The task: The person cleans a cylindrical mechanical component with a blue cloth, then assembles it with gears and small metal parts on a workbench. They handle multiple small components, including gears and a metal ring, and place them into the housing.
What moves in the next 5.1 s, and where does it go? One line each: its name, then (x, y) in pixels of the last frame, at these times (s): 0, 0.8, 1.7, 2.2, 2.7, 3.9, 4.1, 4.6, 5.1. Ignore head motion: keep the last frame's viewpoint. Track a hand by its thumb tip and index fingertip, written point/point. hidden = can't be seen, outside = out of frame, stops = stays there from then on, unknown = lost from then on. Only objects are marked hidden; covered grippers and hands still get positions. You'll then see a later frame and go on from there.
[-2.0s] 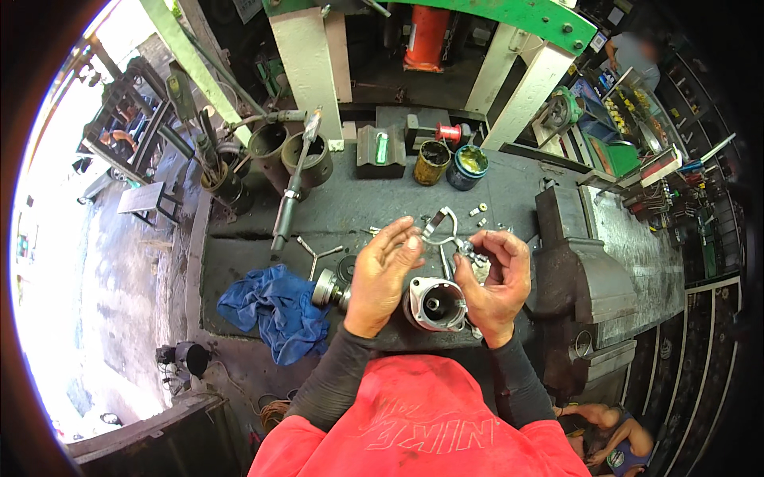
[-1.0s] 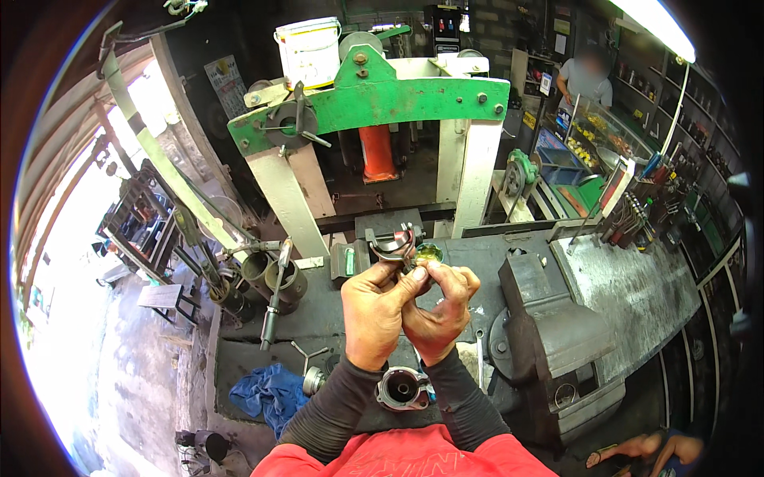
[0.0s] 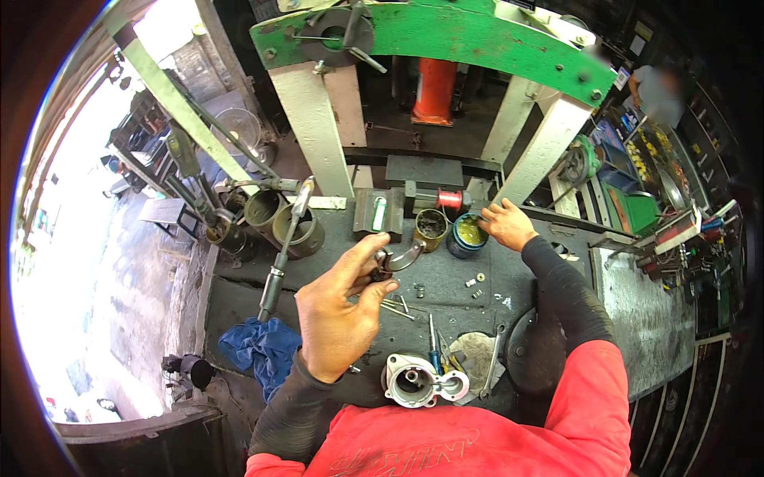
metal shift fork lever: (392, 262) (384, 267) (379, 283) (353, 274) (320, 330) (384, 336) (381, 330) (371, 327) (432, 286)
left hand: (383, 284)/(381, 236) (390, 300)/(389, 260) (374, 294)/(375, 267) (358, 291)/(348, 263) (342, 345)/(328, 315) (400, 359)/(396, 324) (395, 353)/(387, 316) (382, 347)/(384, 328) (392, 370)/(360, 299)
right hand: (489, 228)/(486, 225) (471, 269)/(423, 263) (379, 385)/(388, 276) (413, 362)/(421, 296) (469, 259)/(479, 232) (403, 375)/(423, 360) (390, 357)/(406, 345) (376, 345)/(393, 337) (430, 315)/(438, 295)

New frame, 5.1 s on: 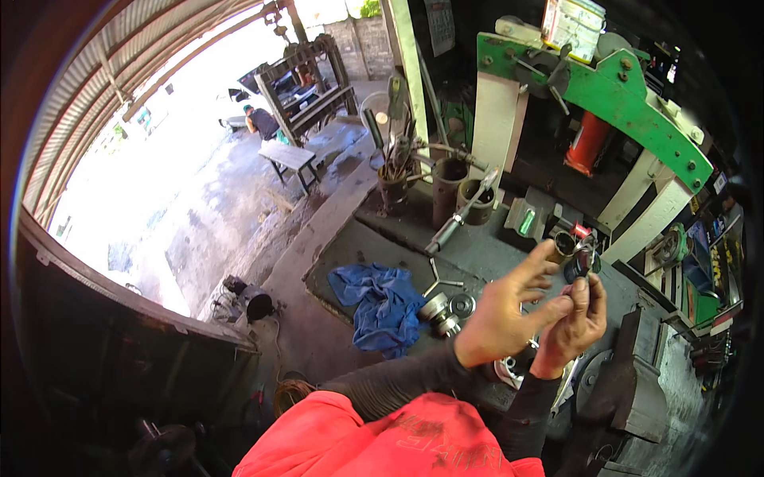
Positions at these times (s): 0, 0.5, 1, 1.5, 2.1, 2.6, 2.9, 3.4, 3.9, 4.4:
metal shift fork lever: (585, 262) (568, 318) (560, 354) (537, 344) (548, 358) (558, 357) (568, 366) (580, 377) (577, 366) (585, 362)
cylindrical ring gear drive assembly: (441, 316) (440, 314) (448, 318) (500, 306) (536, 331) (548, 339) (553, 338) (565, 348) (570, 348) (595, 342)
left hand: (554, 306)/(545, 249) (421, 328)/(443, 291) (431, 322)/(453, 294) (479, 330)/(515, 272) (515, 354)/(554, 301) (528, 360)/(565, 313) (536, 360)/(567, 310) (543, 362)/(581, 317) (549, 371)/(580, 315) (568, 359)/(611, 311)
right hand: (579, 283)/(584, 273) (566, 344)/(568, 322) (560, 373)/(567, 358) (537, 364)/(551, 349) (543, 374)/(558, 367) (552, 372)/(566, 364) (563, 381)/(578, 366) (582, 384)/(595, 376) (574, 384)/(585, 367) (580, 377)/(589, 362)

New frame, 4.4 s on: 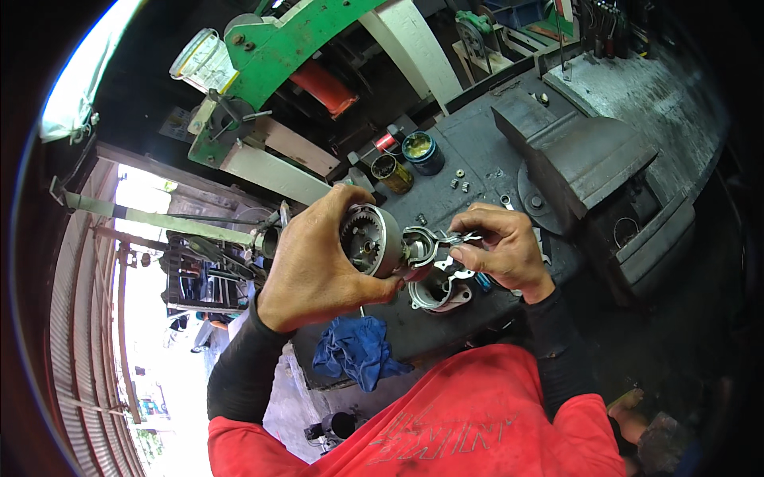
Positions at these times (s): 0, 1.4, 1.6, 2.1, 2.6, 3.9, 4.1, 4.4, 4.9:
metal shift fork lever: (442, 240) (439, 239) (438, 263) (435, 299) (453, 294) (460, 284) stops
cylindrical ring gear drive assembly: (380, 243) (391, 230) (392, 256) (407, 299) (421, 298) (432, 295) stops
left hand: (389, 277)/(370, 202) (372, 278)/(404, 178) (396, 295)/(396, 212) (433, 329)/(392, 274) (453, 314)/(402, 277) (437, 324)/(418, 272) (434, 324)/(410, 268) (437, 323)/(409, 274) (443, 324)/(410, 279)
right hand: (452, 255)/(450, 233) (439, 258)/(441, 229) (440, 278)/(442, 252) (448, 307)/(445, 289) (467, 304)/(453, 282) (472, 292)/(458, 273) stops

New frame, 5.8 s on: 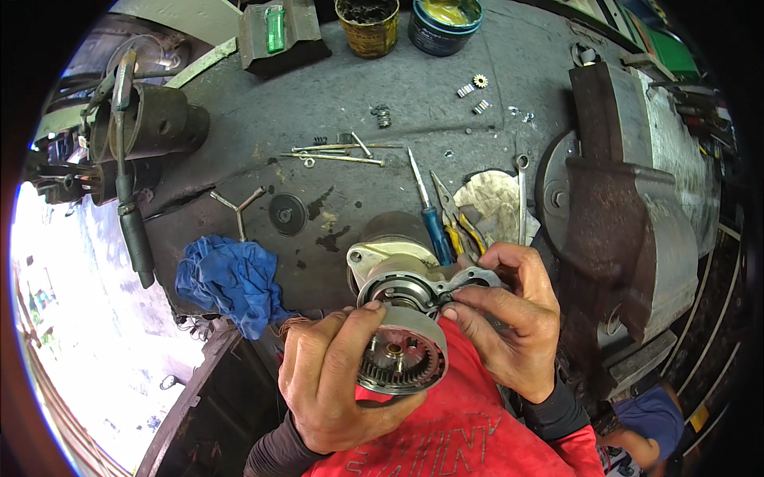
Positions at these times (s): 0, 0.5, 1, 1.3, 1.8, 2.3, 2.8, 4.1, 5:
metal shift fork lever: (439, 310) (440, 306) (439, 306) (441, 303) hidden hidden hidden hidden (461, 301)
cylindrical ring gear drive assembly: (400, 342) (400, 340) (400, 339) (403, 333) (402, 324) (405, 326) (408, 327) (409, 327) (400, 316)
left hand: (410, 371)/(374, 309) (406, 372)/(368, 308) (408, 365)/(374, 302) (409, 357)/(374, 294) (417, 355)/(380, 296) (423, 370)/(376, 316) (426, 367)/(382, 321) (410, 370)/(378, 317) (414, 324)/(374, 263)
right hand: (450, 317)/(460, 293) (451, 310)/(458, 290) (451, 308)/(465, 291) (451, 308)/(466, 290) (467, 302)/(481, 262) (477, 308)/(485, 272) (477, 310)/(484, 274) (468, 318)/(484, 284) (469, 276)/(480, 258)

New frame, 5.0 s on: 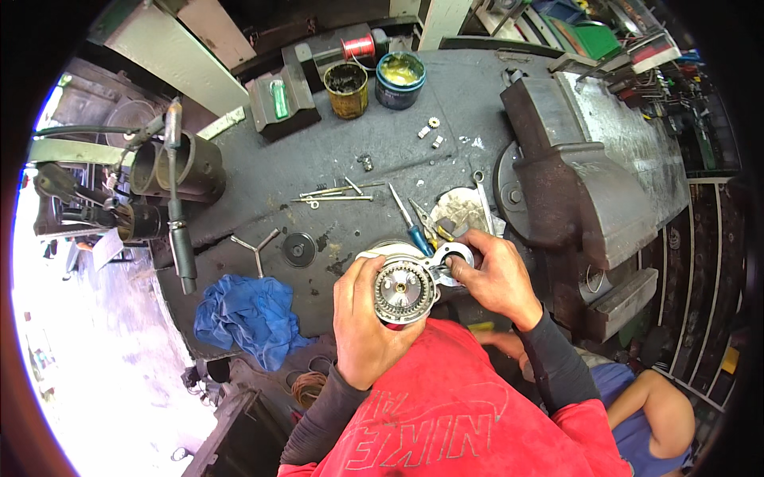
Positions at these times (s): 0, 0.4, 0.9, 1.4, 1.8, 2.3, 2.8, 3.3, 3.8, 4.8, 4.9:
blue cloth: (248, 317) (248, 317) (223, 339) (244, 316) (248, 330) (230, 309) (242, 293) (231, 294) stops
larger steel coil spring: (365, 163) (365, 163) (365, 163) (365, 163) (365, 163) (365, 163) (365, 163) (366, 160) (429, 177) (472, 347) (472, 347)
small dark coil spring: hidden hidden hidden hidden hidden hidden hidden hidden (327, 184) (455, 344) (456, 345)
left hand: (416, 311)/(377, 258) (353, 319)/(293, 289) (202, 352)/(203, 325) (213, 333)/(210, 309) (225, 318)/(229, 293) (205, 316)/(203, 304) (205, 300)/(190, 305) (318, 194)/(316, 180) (326, 191)/(324, 177) (457, 353)/(469, 339) (458, 353)/(469, 339)
right hand: (452, 264)/(458, 252) (454, 254)/(463, 229) (226, 347)/(203, 292) (254, 336)/(244, 321) (209, 317)/(201, 295) (227, 336)/(228, 333) (366, 179)/(358, 170) (370, 170)/(370, 158) (435, 178)/(423, 170) (482, 347)/(478, 335) (483, 347)/(479, 335)

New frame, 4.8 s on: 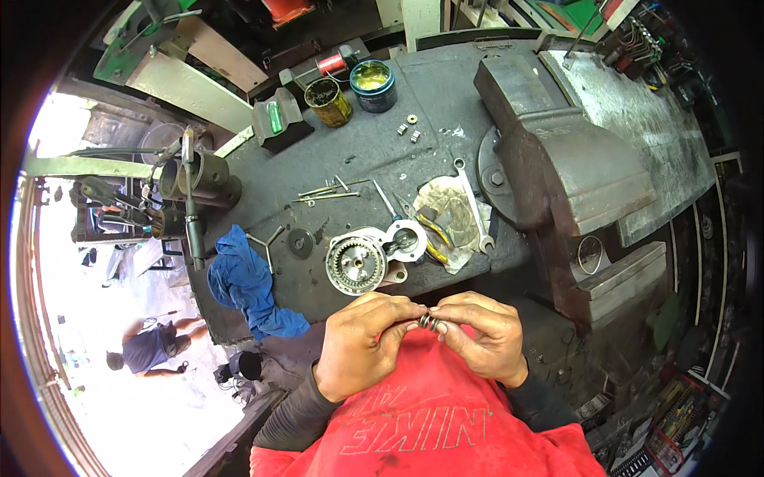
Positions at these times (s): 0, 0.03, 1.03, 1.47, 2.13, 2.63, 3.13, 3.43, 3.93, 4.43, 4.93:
larger steel coil spring: (430, 321) (431, 321) (447, 333) (442, 313) (428, 300) (399, 250) stops
small dark coil spring: (423, 321) (424, 321) (441, 330) hidden hidden hidden hidden hidden hidden hidden hidden
left hand: (411, 324)/(418, 309) (412, 324)/(419, 309) (429, 335)/(436, 321) (439, 326)/(429, 292) (427, 321)/(409, 283) (382, 276)/(352, 228) (380, 284)/(354, 229) stops
right hand: (442, 322)/(434, 308) (443, 321)/(435, 308) (451, 332)/(447, 320) (449, 319)/(439, 292) (435, 311)/(432, 288) (406, 262)/(406, 240) stops

